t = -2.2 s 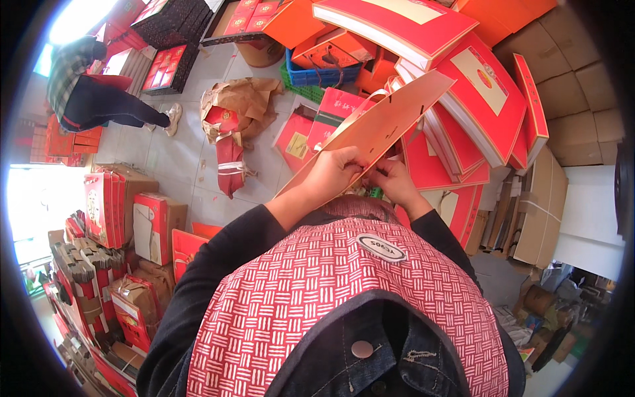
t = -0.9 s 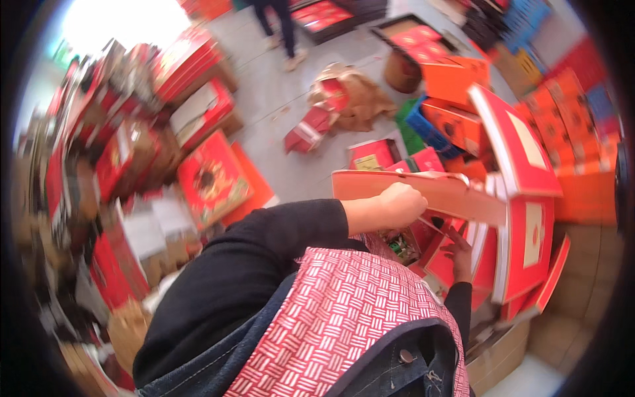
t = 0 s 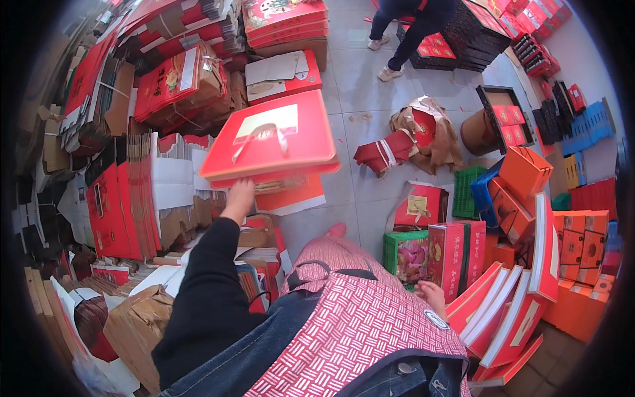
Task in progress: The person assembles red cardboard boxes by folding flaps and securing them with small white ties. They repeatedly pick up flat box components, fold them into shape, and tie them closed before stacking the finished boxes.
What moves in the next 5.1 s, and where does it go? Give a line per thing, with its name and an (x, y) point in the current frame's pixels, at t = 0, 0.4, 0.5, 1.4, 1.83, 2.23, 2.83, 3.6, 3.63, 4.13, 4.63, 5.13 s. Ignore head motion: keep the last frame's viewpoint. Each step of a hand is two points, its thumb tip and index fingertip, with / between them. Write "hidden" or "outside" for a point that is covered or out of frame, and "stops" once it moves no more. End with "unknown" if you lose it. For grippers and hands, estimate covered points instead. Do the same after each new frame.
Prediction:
red cardboard gift box: (270, 141) (304, 155) stops
red cardboard gift box: (545, 248) (545, 248) (545, 248) (545, 248) (544, 259) (535, 256) (517, 250) (459, 256) (462, 251) (474, 256) (481, 265) (478, 277)
beige ribbon handle: hidden hidden hidden (409, 334) (439, 372) (478, 360) hidden hidden hidden hidden (503, 333) (507, 299)
left hand: (255, 189)/(253, 181) (325, 231)/(323, 228) (347, 229)/(346, 225) (427, 302)/(427, 298) (529, 274)/(521, 265) (532, 262)/(529, 257) (476, 230)/(488, 205) (477, 258)/(480, 252) (479, 261)/(482, 255) (500, 281)/(517, 273) (512, 287)/(529, 263) (508, 287)/(510, 285)
right hand: (424, 285)/(421, 282) (415, 325)/(411, 325) (405, 329)/(400, 331) (418, 337)/(416, 338) (450, 375)/(448, 375) (485, 361)/(483, 358) (523, 308)/(530, 307) (491, 299)/(501, 297) (495, 299)/(506, 298) (463, 324)/(463, 318) (504, 334)/(503, 331) (509, 295)/(509, 294)

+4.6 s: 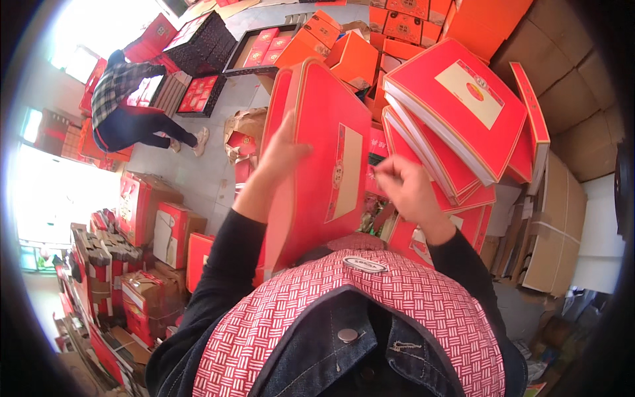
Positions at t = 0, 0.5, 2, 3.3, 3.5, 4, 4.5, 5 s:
red cardboard gift box: (316, 164) (336, 168) (342, 151) (323, 160) (326, 161) (337, 153) (336, 153) (338, 162)
beige ribbon handle: (382, 175) (354, 147) (373, 142) (379, 137) (339, 130) (352, 143) (434, 150) (362, 163)
left hand: (313, 149)/(302, 111) (331, 145)/(333, 139) (359, 137)/(363, 141) (311, 145)/(307, 148) (318, 144)/(315, 147) (331, 192)/(325, 188) (334, 179)/(329, 180) (324, 203)/(327, 201)
right hand: (380, 175)/(380, 174) (346, 143)/(347, 142) (369, 137)/(372, 146) (517, 208)/(510, 218) (496, 179)/(486, 176) (348, 157)/(353, 157) (521, 199)/(518, 195) (356, 202)/(354, 201)

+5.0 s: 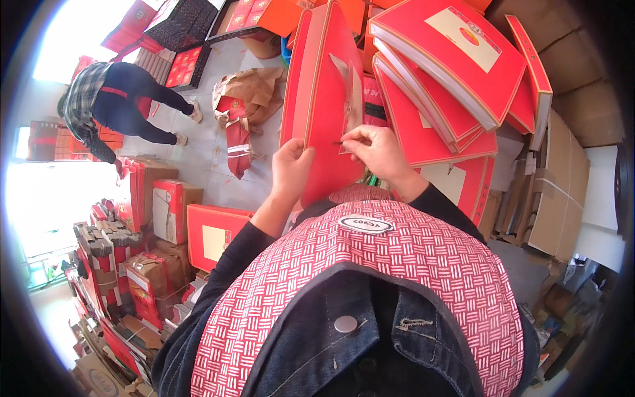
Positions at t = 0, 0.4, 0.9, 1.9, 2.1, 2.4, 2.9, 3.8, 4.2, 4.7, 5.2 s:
red cardboard gift box: (325, 104) (326, 101) (326, 101) (339, 96) (344, 96) (347, 98) (364, 94) (381, 94) (340, 87) (293, 73) (282, 95)
beige ribbon handle: (349, 99) (355, 98) (355, 97) (367, 97) (375, 89) (355, 142) (388, 109) (355, 98) (343, 92) hidden hidden
beige ribbon handle: (428, 197) (428, 197) (428, 197) (428, 197) (428, 197) (428, 197) (428, 197) (428, 197) (428, 197) (413, 203) (433, 208)
left hand: (312, 148)/(316, 146) (318, 152)/(321, 148) (319, 153)/(322, 146) (332, 137)/(339, 138) (343, 139)/(346, 141) (333, 139)/(339, 141) (372, 163)/(363, 158) (401, 142)/(395, 115) (306, 78)/(313, 59) (204, 84)/(213, 72) (217, 90)/(232, 83)
right hand: (346, 141)/(345, 142) (334, 144)/(337, 145) (334, 145)/(338, 143) (346, 134)/(342, 142) (338, 132)/(354, 137) (364, 125)/(356, 138) (379, 111)/(378, 124) (382, 132)/(386, 130) (418, 194)/(415, 197) (417, 207)/(421, 209) (452, 209)/(450, 210)

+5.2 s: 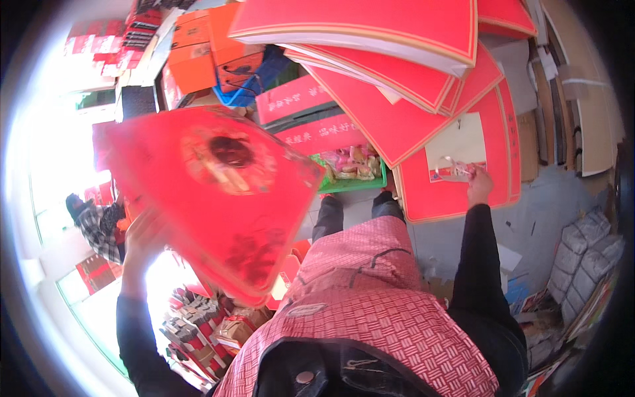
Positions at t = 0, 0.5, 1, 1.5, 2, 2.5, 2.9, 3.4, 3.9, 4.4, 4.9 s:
red cardboard gift box: (213, 194) (248, 178) (248, 180) (272, 191) (270, 197) (268, 201) (268, 203) (269, 206) (261, 206) (265, 205) (254, 188)
beige ribbon handle: (456, 171) (391, 167) (308, 187) (273, 198) (281, 207) (281, 206) (281, 210) (281, 204) (267, 199) (275, 184) (291, 153)
left hand: (165, 234)/(169, 225) (208, 145)/(220, 139) (216, 185)/(204, 157) (235, 184)/(230, 168) (236, 189)/(233, 177) (238, 192)/(231, 180) (241, 198)/(230, 182) (238, 194)/(234, 187) (225, 193)/(233, 189) (237, 189)/(242, 190) (272, 199)/(265, 195)
right hand: (477, 164)/(475, 166) (390, 156)/(382, 154) (300, 176)/(301, 177) (237, 181)/(248, 178) (237, 188)/(247, 185) (244, 191)/(250, 184) (248, 191)/(253, 187) (239, 188)/(246, 188) (223, 181)/(241, 188) (218, 175)/(252, 173) (243, 127)/(267, 132)

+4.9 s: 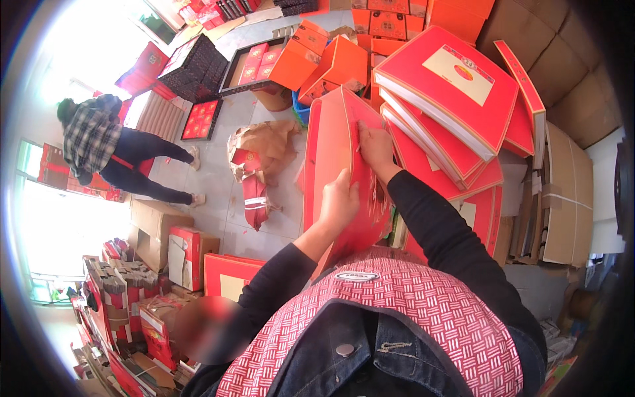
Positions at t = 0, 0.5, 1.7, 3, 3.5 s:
red cardboard gift box: (345, 169) (337, 177) (334, 170) stops
beige ribbon handle: (373, 164) (411, 146) (352, 158) (342, 151) (345, 151)
left hand: (355, 184)/(350, 179) (329, 169)/(324, 169) (323, 208)/(319, 196) (323, 196)/(322, 192) (323, 197)/(322, 197)
right hand: (357, 124)/(362, 141) (479, 153)/(476, 160) (334, 195)/(337, 194) (337, 186)/(337, 187) (335, 191)/(336, 188)

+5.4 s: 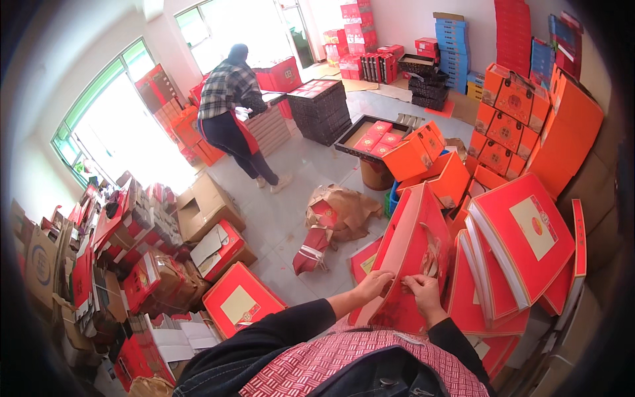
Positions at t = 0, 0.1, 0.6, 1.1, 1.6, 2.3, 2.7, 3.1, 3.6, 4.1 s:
red cardboard gift box: (409, 258) (408, 255) (410, 254) (422, 248) (428, 254) (441, 257) (428, 262) (333, 265) (224, 258) (258, 286)
beige ribbon handle: (430, 256) (429, 253) (434, 254) (439, 252) (446, 257) (458, 268) (460, 264) (358, 274) hidden hidden
left hand: (393, 276)/(396, 279) (398, 274)/(402, 279) (404, 280)/(406, 283) (410, 279)/(412, 278) (414, 276)/(411, 276) (416, 289)/(419, 271) (397, 296)/(409, 280) (318, 283)/(326, 264) (212, 292)/(215, 278) (290, 292)/(295, 289)
right hand: (404, 278)/(404, 280) (405, 276)/(404, 280) (402, 274)/(417, 283) (418, 271)/(419, 284) (427, 271)/(425, 286) (447, 287)/(445, 292) (481, 256)/(483, 261) (497, 227)/(488, 225) (374, 295)/(372, 299) (405, 369)/(403, 370)

